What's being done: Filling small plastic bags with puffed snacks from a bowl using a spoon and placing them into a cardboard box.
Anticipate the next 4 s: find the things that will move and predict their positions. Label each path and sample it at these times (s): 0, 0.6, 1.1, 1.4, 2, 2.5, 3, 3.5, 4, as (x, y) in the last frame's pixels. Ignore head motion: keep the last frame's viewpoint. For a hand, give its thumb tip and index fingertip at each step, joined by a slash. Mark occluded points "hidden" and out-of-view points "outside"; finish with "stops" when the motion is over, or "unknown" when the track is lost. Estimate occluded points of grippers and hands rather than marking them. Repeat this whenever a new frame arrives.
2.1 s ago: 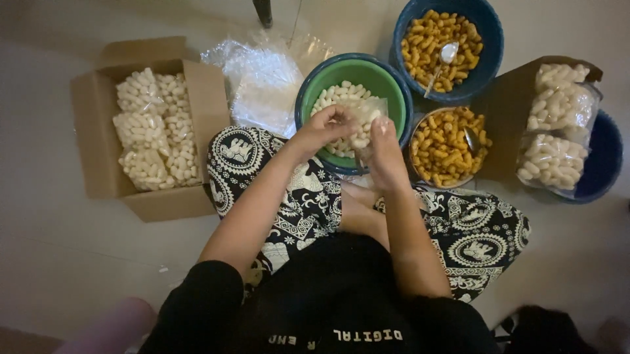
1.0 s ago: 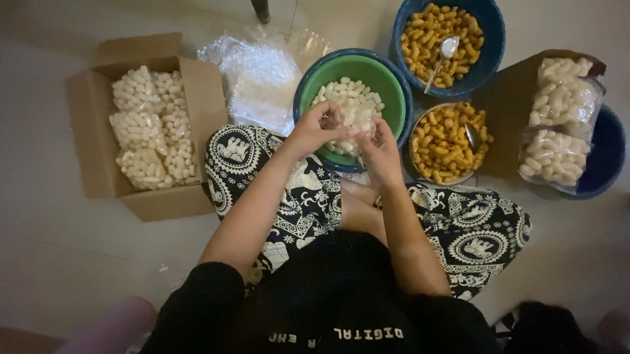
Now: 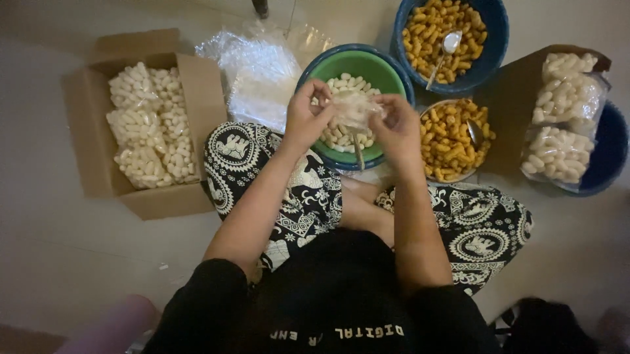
clear plastic bag filled with white puffs: (352, 111) (356, 97) (361, 78) (347, 87) (358, 106) (351, 95) (335, 89) (328, 87) (338, 84)
metal spoon: (356, 146) (356, 146) (356, 146) (356, 146) (356, 146) (356, 146) (363, 122) (346, 123) (397, 114)
left hand: (329, 106)/(329, 95) (343, 103)/(335, 102) (350, 120)/(322, 47) (324, 93)/(341, 88) (342, 89)/(351, 75) (335, 69)/(342, 78) (302, 62)/(319, 65) (295, 59)/(311, 60) (305, 67)/(315, 59)
right hand: (369, 118)/(372, 99) (381, 98)/(367, 77) (390, 45)/(376, 27) (407, 45)/(411, 44) (417, 72)/(408, 68) (438, 77)/(444, 81) (371, 138)/(372, 140) (353, 128)/(351, 125) (414, 122)/(411, 121)

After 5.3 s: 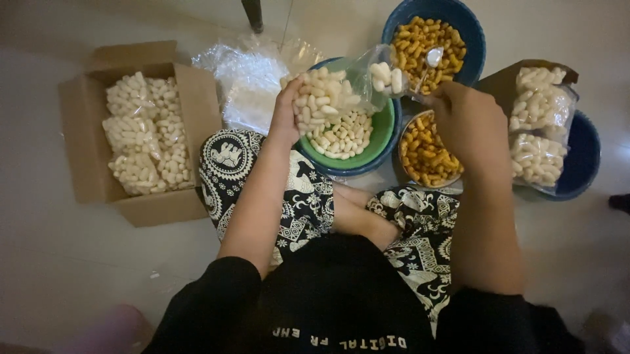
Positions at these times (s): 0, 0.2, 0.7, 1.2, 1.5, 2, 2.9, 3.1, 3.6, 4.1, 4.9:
clear plastic bag filled with white puffs: (335, 95) (336, 96) (332, 93) (313, 75) (326, 80) (340, 94) (341, 137) (337, 151) (343, 161) (347, 166) (344, 154)
metal spoon: (406, 90) (413, 89) (411, 77) (380, 122) (346, 137) stops
left hand: (307, 67)/(317, 82) (307, 65)/(322, 82) (300, 65)/(320, 83) (294, 76)/(308, 82) (301, 71)/(323, 75) (315, 78)/(329, 84) (345, 121)/(344, 125) (352, 138)/(351, 138) (354, 153)/(354, 151) (351, 154)/(352, 152) (342, 128)/(348, 135)
right hand: (436, 101)/(432, 103) (434, 95)/(435, 98) (432, 82)/(431, 87) (400, 135)/(397, 132) (356, 133)/(374, 116) (398, 87)/(383, 97) (413, 95)/(414, 109) (386, 130)/(398, 88) (387, 144)/(379, 107) (404, 131)/(396, 125) (391, 110)/(389, 115)

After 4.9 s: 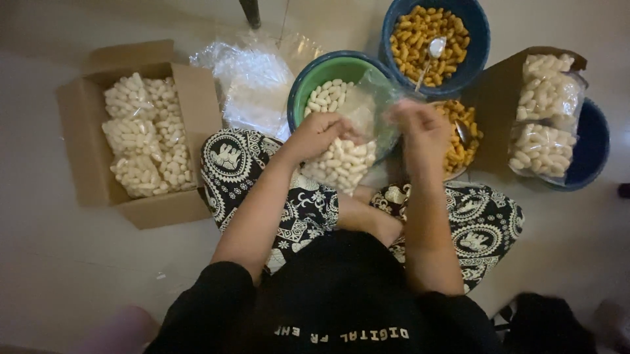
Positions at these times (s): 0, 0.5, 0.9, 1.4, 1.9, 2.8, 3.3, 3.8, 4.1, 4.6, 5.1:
clear plastic bag filled with white puffs: (348, 149) (354, 171) (354, 143) (358, 134) (374, 96) (360, 160) (357, 151) (348, 135) (375, 88) (357, 105) (167, 117)
left hand: (346, 123)/(353, 130) (363, 150)/(364, 155) (352, 117)/(361, 127) (336, 124)/(355, 114) (358, 128)/(349, 144) (349, 125)/(363, 123) (330, 131)/(356, 127) (332, 114)/(337, 118) (345, 111)/(342, 100) (308, 118)/(312, 92) (141, 114)/(117, 98)
right hand: (396, 103)/(395, 109) (414, 106)/(414, 103) (362, 152)/(365, 141) (392, 130)/(377, 129) (385, 133)/(394, 152) (393, 140)/(389, 132) (398, 146)/(383, 139) (371, 131)/(374, 131) (389, 123)/(385, 136) (359, 142)/(377, 117) (152, 96)/(153, 78)

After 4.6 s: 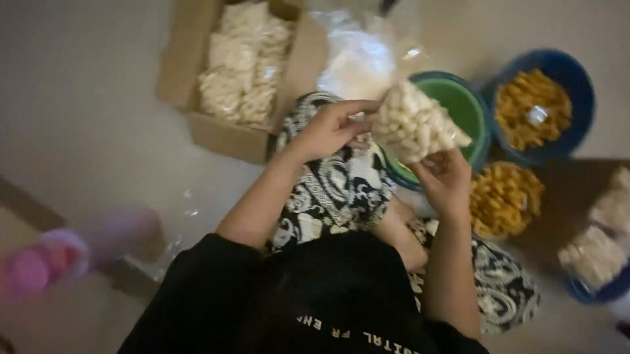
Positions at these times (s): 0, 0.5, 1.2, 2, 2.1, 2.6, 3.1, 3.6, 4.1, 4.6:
clear plastic bag filled with white puffs: (415, 124) (228, 90) (201, 51) (200, 60) (199, 61) (207, 62) (225, 62) stops
empty clear plastic bag: hidden hidden hidden hidden hidden hidden (366, 60) (374, 59) (436, 62) (455, 133)
left hand: (370, 125)/(380, 102) (218, 84)/(199, 63) (202, 45)/(183, 43) (204, 60)/(210, 69) (203, 61)/(214, 78) (204, 56)/(192, 57) (327, 95)/(322, 85) (323, 91)/(321, 83) (346, 86)/(321, 50) (382, 125)/(382, 118)
right hand: (411, 160)/(435, 141) (239, 70)/(237, 52) (208, 76)/(201, 25) (220, 79)/(194, 46) (217, 78)/(201, 51) (232, 83)/(205, 29) (342, 47)/(359, 27) (374, 42)/(375, 44) (482, 59)/(469, 66) (514, 141)/(514, 137)

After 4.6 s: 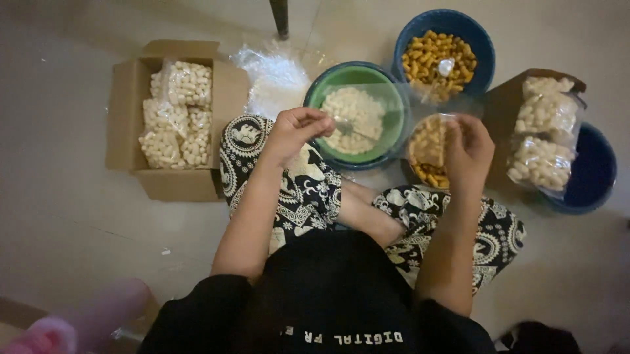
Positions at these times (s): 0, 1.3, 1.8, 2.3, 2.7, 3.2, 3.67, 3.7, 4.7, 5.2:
empty clear plastic bag: (394, 120) (349, 155) (361, 136) (368, 148) (366, 167) (366, 185) (361, 205) (362, 205) (362, 195) (366, 186)
left hand: (329, 122)/(329, 117) (380, 179)/(390, 168) (374, 165)/(371, 167) (337, 152)/(346, 144) (356, 159)/(353, 150) (352, 212)/(353, 218) (337, 227)/(347, 234) (336, 227)/(345, 235) (340, 213)/(348, 212) (342, 188)/(359, 157)
right hand: (452, 122)/(452, 118) (380, 168)/(381, 160) (374, 176)/(378, 149) (386, 164)/(380, 162) (387, 168)/(388, 167) (393, 186)/(391, 194) (372, 212)/(374, 223) (371, 211)/(372, 222) (384, 181)/(378, 195) (394, 191)/(383, 182)

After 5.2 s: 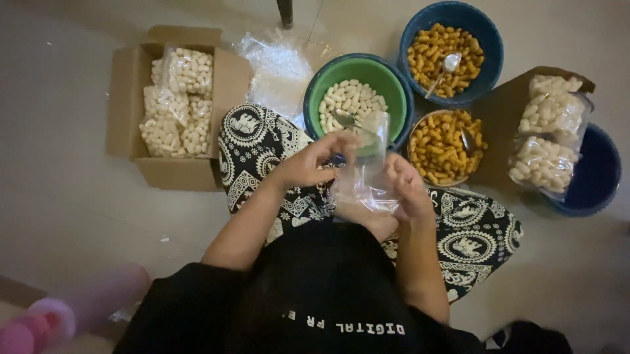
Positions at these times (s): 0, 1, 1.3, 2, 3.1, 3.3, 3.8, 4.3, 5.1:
metal spoon: (361, 129) (361, 129) (361, 129) (361, 129) (361, 129) (361, 129) (361, 129) (373, 115) (354, 122)
empty clear plastic bag: (366, 172) (389, 176) (370, 138) (363, 138) (347, 125) (342, 119) (324, 100) (318, 85) (322, 89)
left hand: (341, 175)/(360, 142) (352, 190)/(363, 186) (359, 158)/(362, 160) (350, 158)/(351, 156) (338, 155)/(337, 119) (349, 159)/(346, 108) (335, 123)/(320, 80) (329, 113)/(309, 62) (327, 115)/(319, 63)
right hand: (396, 177)/(384, 169) (416, 145)/(421, 139) (360, 177)/(389, 143) (370, 167)/(372, 148) (367, 148)/(357, 111) (359, 133)/(346, 121) (375, 108)/(384, 94) (388, 129)/(385, 131) (359, 125)/(358, 124)

